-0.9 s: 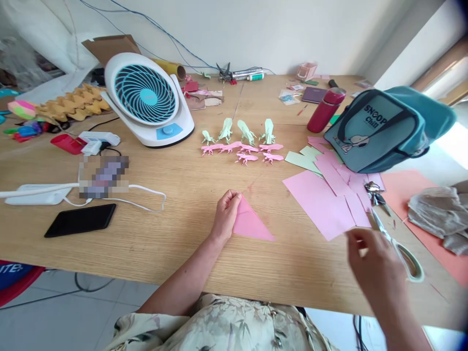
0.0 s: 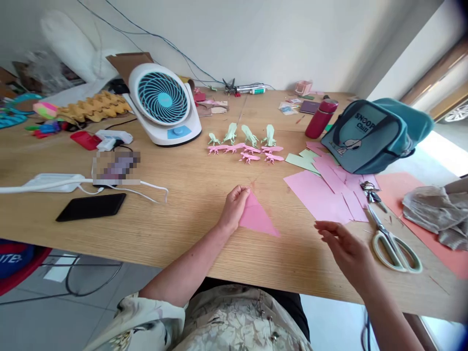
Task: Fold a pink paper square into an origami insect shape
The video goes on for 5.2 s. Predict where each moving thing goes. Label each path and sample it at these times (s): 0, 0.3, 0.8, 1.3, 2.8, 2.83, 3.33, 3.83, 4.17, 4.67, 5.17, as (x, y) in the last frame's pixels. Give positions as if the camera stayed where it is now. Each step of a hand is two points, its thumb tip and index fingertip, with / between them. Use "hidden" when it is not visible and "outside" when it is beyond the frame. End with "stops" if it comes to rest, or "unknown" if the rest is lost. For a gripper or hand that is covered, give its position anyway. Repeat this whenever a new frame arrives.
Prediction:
folded pink origami paper: (256, 216) (256, 216) (261, 205) (263, 216) (256, 223) (255, 223) (254, 217) (261, 206) (257, 214) (256, 238) (256, 243)
left hand: (250, 190)/(248, 197) (252, 189)/(249, 199) (264, 198)/(256, 202) (264, 203)/(256, 207) (263, 212)/(253, 213) (263, 211)/(253, 212) (263, 204)/(263, 202) (258, 203)/(264, 200) (258, 205)/(261, 209) (257, 222)/(256, 221) (259, 227)/(258, 233)
right hand: (314, 233)/(307, 225) (264, 221)/(267, 228) (266, 202)/(266, 196) (267, 205)/(266, 203) (273, 226)/(292, 230) (275, 227)/(295, 230) (267, 212)/(267, 209) (271, 206)/(272, 203) (267, 216)/(265, 208) (262, 225)/(263, 226) (266, 230)/(267, 228)

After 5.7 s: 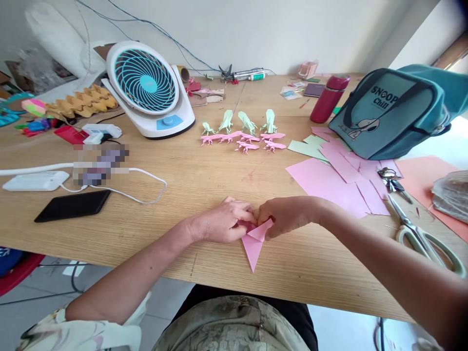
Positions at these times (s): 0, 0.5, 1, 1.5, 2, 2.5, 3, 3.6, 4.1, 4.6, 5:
folded pink origami paper: (254, 242) (259, 240) (264, 239) (264, 236) (263, 239) (265, 237) (265, 236) (262, 233) (259, 232) (262, 236) (262, 236)
left hand: (244, 227)/(256, 235) (250, 239)/(257, 234) (256, 252)/(261, 231) (262, 239)/(262, 229) (255, 243)/(256, 233) (250, 228)/(252, 226) (242, 222)/(241, 223) (238, 218)/(238, 219) (235, 216)/(235, 219) (239, 223)/(238, 225) (236, 222)/(240, 226)
right hand: (271, 238)/(270, 238) (272, 238)/(279, 237) (279, 228)/(264, 231) (282, 221)/(273, 223) (264, 238)/(268, 234) (265, 233)/(276, 233) (267, 228)/(277, 235) (265, 225)/(274, 235) (263, 226)/(261, 228) (269, 230)/(265, 235) (264, 226)/(264, 233)

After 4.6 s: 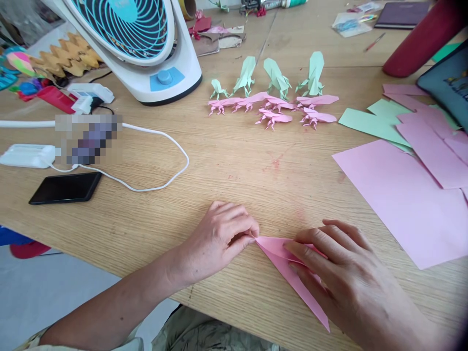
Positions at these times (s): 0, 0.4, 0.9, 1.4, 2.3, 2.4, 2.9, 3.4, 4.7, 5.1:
left hand: (255, 235)/(255, 240) (252, 234)/(258, 241) (244, 242)/(255, 241) (259, 243)/(260, 245) (257, 236)/(258, 240) (255, 234)/(257, 240) (250, 231)/(252, 240) (253, 236)/(258, 242) (252, 231)/(255, 239) (245, 233)/(254, 237)
right hand: (302, 259)/(294, 262) (297, 254)/(293, 259) (296, 252)/(291, 257) (294, 253)/(291, 258) (301, 250)/(306, 264) (301, 249)/(304, 263) (299, 246)/(308, 261) (300, 248)/(304, 261) (299, 241)/(308, 257) (298, 240)/(307, 254)

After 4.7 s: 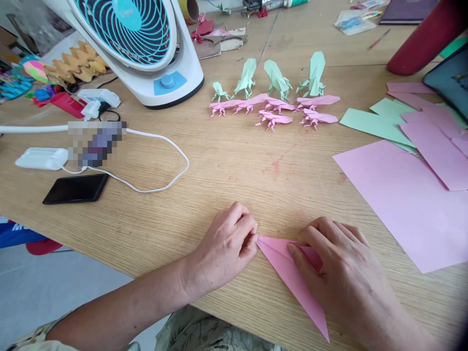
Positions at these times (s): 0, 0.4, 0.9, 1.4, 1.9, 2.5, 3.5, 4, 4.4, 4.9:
left hand: (251, 231)/(253, 240) (244, 234)/(252, 238) (244, 260)/(258, 241) (241, 255)/(256, 236) (258, 278)/(283, 257) (259, 281)/(288, 261) (269, 302)/(288, 254) (267, 299)/(287, 254) (277, 315)/(288, 254) (272, 271)/(276, 247)
right hand: (297, 242)/(307, 259) (296, 241)/(305, 256) (296, 242)/(306, 257) (294, 242)/(307, 256) (296, 241)/(308, 256) (306, 236)/(315, 254) (322, 298)/(297, 274) (325, 303)/(302, 277) (338, 313)/(311, 292) (338, 309)/(309, 291)

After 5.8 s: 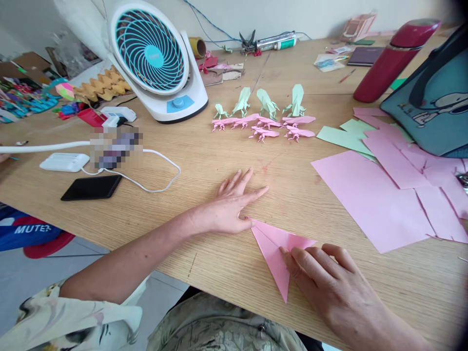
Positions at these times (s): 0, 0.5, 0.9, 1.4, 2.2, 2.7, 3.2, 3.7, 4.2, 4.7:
folded pink origami paper: (278, 251) (277, 249) (280, 251) (284, 251) (286, 250) (286, 251) (288, 250) (289, 243) (288, 241) (286, 241)
left hand: (249, 220)/(270, 190) (240, 211)/(265, 189) (267, 265)/(284, 251) (266, 265)/(287, 255) (275, 289)/(292, 255) (274, 292)/(294, 256) (277, 283)/(292, 249) (278, 268)/(282, 253) (265, 261)/(281, 244) (262, 259)/(276, 247)
right hand: (310, 279)/(289, 268) (310, 278)/(291, 270) (311, 275)/(291, 264) (312, 243)/(311, 252) (333, 245)/(335, 254) (317, 289)/(298, 274) (291, 284)/(286, 254) (278, 274)/(279, 244) (278, 269)/(280, 240) (283, 265)/(290, 234)

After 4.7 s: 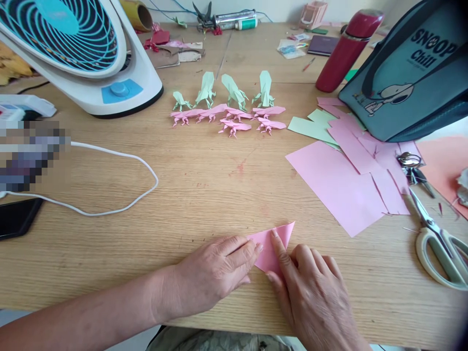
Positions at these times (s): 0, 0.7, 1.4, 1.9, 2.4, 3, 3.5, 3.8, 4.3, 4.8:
folded pink origami paper: (271, 246) (275, 250) (277, 252) (278, 253) (278, 252) (279, 253) (280, 254) (279, 253) (278, 253) (278, 258)
left hand: (249, 271)/(262, 255) (267, 253)/(278, 238) (273, 259)/(280, 234) (273, 258)/(284, 232) (270, 260)/(282, 232) (272, 259)/(287, 231) (270, 260)/(284, 233) (271, 262)/(282, 232) (271, 259)/(281, 232) (273, 249)/(267, 235)
right hand: (271, 272)/(274, 237) (282, 260)/(278, 229) (292, 284)/(285, 243) (285, 286)/(282, 249) (286, 282)/(281, 248) (293, 268)/(290, 235) (298, 263)/(286, 232) (305, 251)/(297, 221) (305, 245)/(309, 215) (316, 245)/(308, 221)

